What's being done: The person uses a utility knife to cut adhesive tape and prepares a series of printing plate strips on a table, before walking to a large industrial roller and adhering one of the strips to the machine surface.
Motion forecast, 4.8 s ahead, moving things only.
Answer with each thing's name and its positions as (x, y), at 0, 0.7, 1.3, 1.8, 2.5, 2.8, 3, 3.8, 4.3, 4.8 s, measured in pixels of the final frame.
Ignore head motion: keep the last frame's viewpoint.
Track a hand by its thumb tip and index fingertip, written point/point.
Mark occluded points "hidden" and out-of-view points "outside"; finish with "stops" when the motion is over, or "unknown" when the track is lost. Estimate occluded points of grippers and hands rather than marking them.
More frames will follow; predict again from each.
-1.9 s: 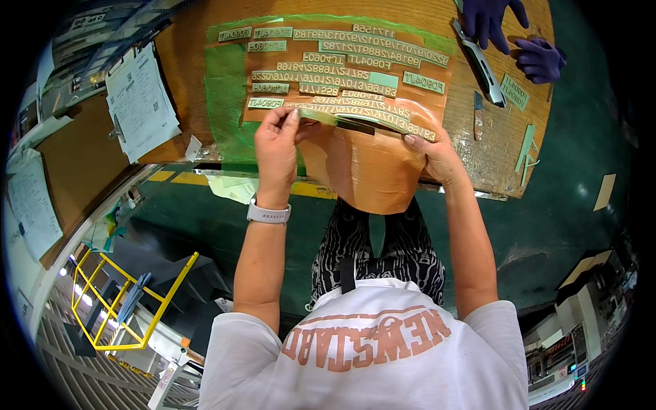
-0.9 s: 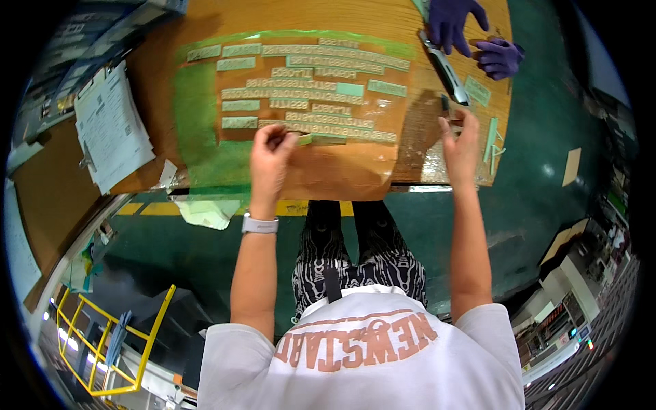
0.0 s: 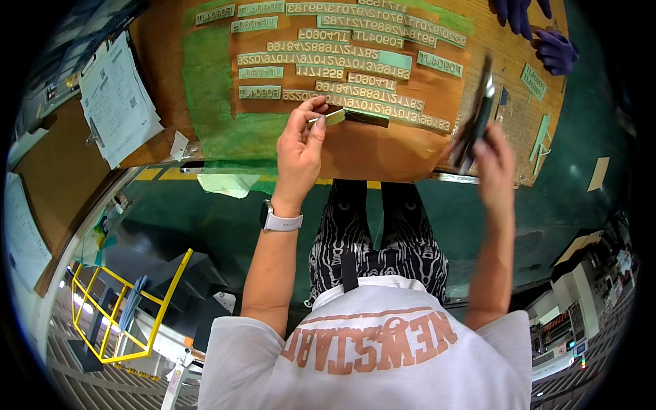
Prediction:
black and silver utility knife: (477, 118) (370, 146) (426, 136) (484, 197) (553, 266) (574, 366) (578, 372) (581, 287) (576, 279) (568, 255)
small green numbered printing plate strip: (328, 118) (336, 119) (329, 121) (327, 121) (451, 199) (517, 294) (528, 301) (518, 243) (544, 237) (529, 222)
orange adhesive sheet with rows of plates: (338, 82) (338, 82) (344, 81) (358, 72) stops
small orange tape scrap: hidden hidden hidden hidden hidden hidden hidden (515, 243) (491, 99) (503, 141)
left hand: (323, 119)/(326, 116) (327, 120)/(333, 118) (303, 130)/(314, 121) (299, 123)/(312, 120) (415, 247)/(427, 232) (489, 306)/(509, 303) (500, 313)/(519, 311) (509, 233)/(512, 229) (481, 102)/(481, 97) (468, 186)/(478, 174)
right hand: (473, 143)/(463, 125) (370, 173)/(376, 155) (400, 142)/(394, 139) (460, 181)/(461, 181) (487, 215)/(495, 208) (528, 302)/(535, 283) (528, 312)/(540, 296) (521, 250)/(532, 237) (548, 253)/(552, 247) (537, 236)/(542, 232)

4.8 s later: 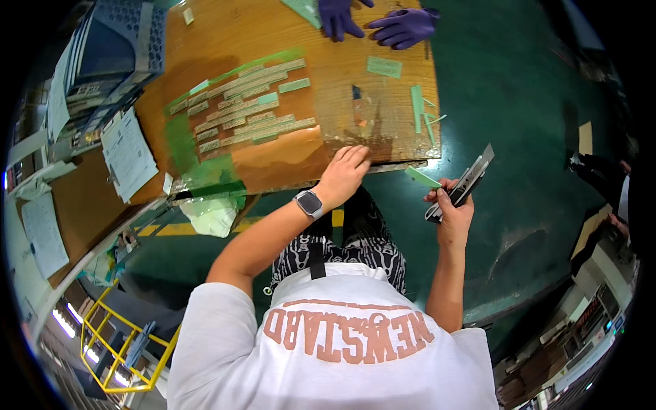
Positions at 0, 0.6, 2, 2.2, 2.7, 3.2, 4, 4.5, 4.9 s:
black and silver utility knife: (464, 182) (348, 135) (349, 122) (349, 118) (346, 116) (364, 117) (325, 132) (333, 130) (352, 128)
small green numbered printing plate strip: (423, 178) (324, 165) (334, 142) (333, 141) (331, 139) (331, 138) (331, 141) stops
left hand: (360, 172)/(366, 159) (307, 167)/(308, 170) (310, 173)/(315, 152) (310, 172)/(315, 151) (315, 162)/(313, 138) (318, 163)/(313, 139) (322, 170)/(313, 147) (317, 169)/(309, 145) (315, 167)/(308, 142)
right hand: (440, 189)/(445, 184) (329, 157)/(333, 146) (330, 134)/(337, 131) (330, 133)/(337, 130) (331, 132)/(342, 130) (355, 136)/(364, 126) (344, 135)/(331, 124) (349, 133)/(343, 123) (366, 131)/(361, 121)

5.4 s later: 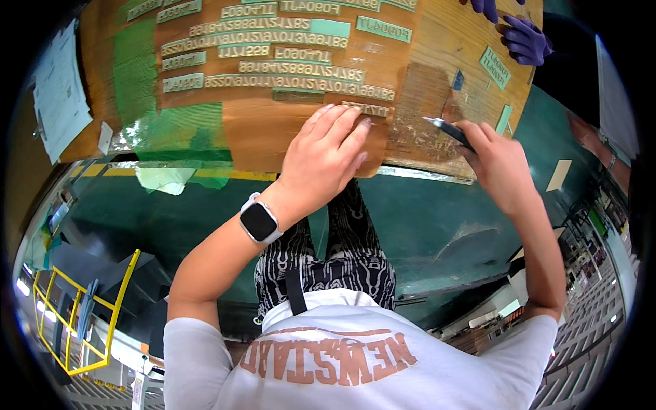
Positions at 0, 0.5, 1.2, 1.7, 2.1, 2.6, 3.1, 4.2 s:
black and silver utility knife: (452, 131) (374, 156) (396, 156) (393, 161) (391, 156) (395, 139) (391, 138) (424, 141)
small green numbered printing plate strip: (366, 110) (381, 111) stops
left hand: (358, 153)/(366, 124) (353, 98)/(382, 96) (377, 106)/(416, 106) (373, 101)/(411, 105) (346, 139)/(369, 128) (332, 154)/(350, 130) (328, 154)/(343, 128) (308, 154)/(335, 125)
right hand: (463, 149)/(462, 127) (365, 190)/(381, 153) (382, 186)/(402, 160) (384, 197)/(400, 168) (396, 192)/(404, 158) (420, 164)/(405, 129) (417, 163)/(402, 126) (453, 163)/(438, 130)

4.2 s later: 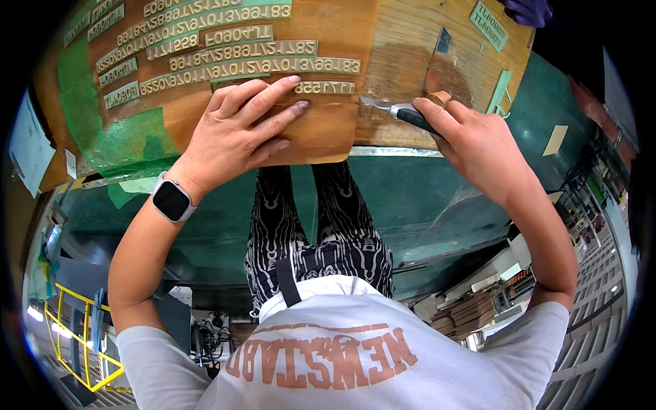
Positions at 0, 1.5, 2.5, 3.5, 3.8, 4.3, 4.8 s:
black and silver utility knife: (409, 114) (455, 105) (479, 87) (473, 67) stops
small green numbered printing plate strip: (325, 88) (382, 96) (363, 107) (363, 150) (372, 147) (341, 157) (347, 151)
orange adhesive sheet with rows of plates: (232, 53) (281, 62) (257, 62) (252, 99) (260, 96) (255, 97) (252, 99)
left hand: (277, 142)/(303, 106) (119, 82)/(140, 39) (302, 171)/(319, 171) (295, 192)/(313, 151) (322, 165)/(310, 137) (326, 166)/(307, 137) (335, 164)/(321, 140)
right hand: (445, 137)/(424, 101) (419, 114)/(434, 104) (462, 99)/(474, 87) (372, 156)/(388, 134) (392, 157)/(410, 137) (354, 166)/(353, 153) (353, 163)/(355, 151)

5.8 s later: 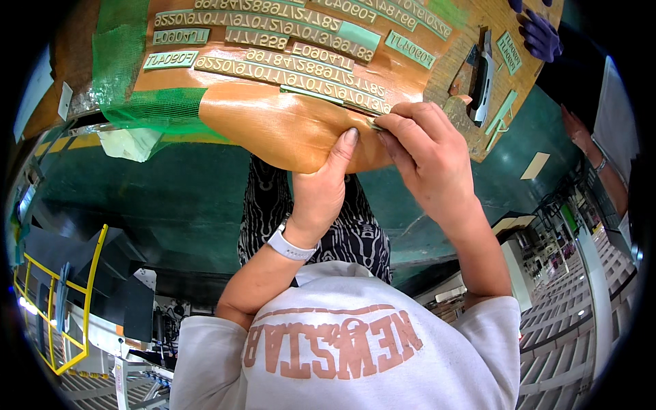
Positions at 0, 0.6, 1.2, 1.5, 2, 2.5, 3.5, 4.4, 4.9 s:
small green numbered printing plate strip: (377, 124) (371, 122) (380, 125) (384, 126) (384, 126) (384, 126) (398, 111) (361, 91) (340, 87)
orange adhesive sheet with rows of plates: (287, 56) (280, 61) (275, 60) (277, 58) (294, 59) (317, 57) (329, 53) (322, 44) (306, 40)
left hand: (351, 133)/(344, 109) (352, 132)/(344, 109) (354, 128)/(355, 113) (342, 126)/(335, 106) (324, 136)/(326, 114) (317, 223)/(322, 208) (389, 127)/(410, 115) (354, 82)/(357, 80) (318, 80)/(321, 80)
right hand: (390, 138)/(387, 121) (390, 137)/(381, 121) (375, 134)/(373, 121) (414, 116)/(415, 111) (402, 150)/(400, 138) (412, 139)/(414, 130) (404, 136)/(410, 122) (423, 131)/(406, 120) (369, 115)/(382, 78)

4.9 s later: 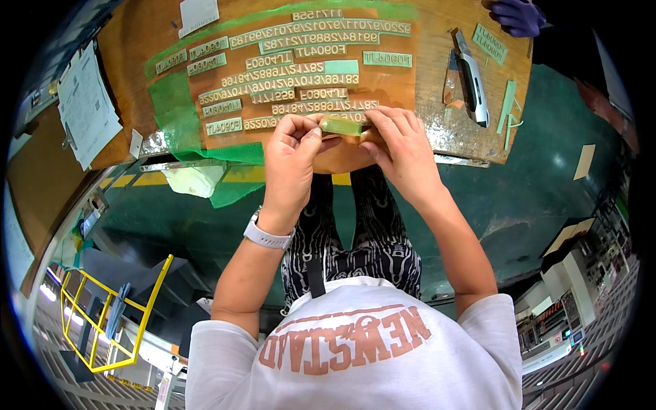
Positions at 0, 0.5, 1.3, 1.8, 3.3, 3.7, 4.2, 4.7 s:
black and silver utility knife: (472, 79) (472, 79) (472, 79) (472, 79) (472, 79) (472, 79) (470, 73) (404, 197)
small green numbered printing plate strip: (341, 126) (345, 127) (376, 115) (381, 117) (381, 111) (377, 117) (380, 101) (387, 103)
left hand: (314, 126)/(317, 126) (316, 126)/(318, 126) (366, 133)/(365, 127) (367, 132)/(367, 127) (358, 121)/(360, 114) (358, 116)/(360, 109) (364, 113)/(362, 108) (372, 116)/(366, 109)
right hand: (370, 145)/(371, 111) (377, 147)/(380, 113) (381, 147)/(388, 116) (378, 146)/(390, 129) (380, 147)/(375, 126) (380, 146)/(375, 125) (465, 94)/(489, 78) (403, 210)/(395, 197)

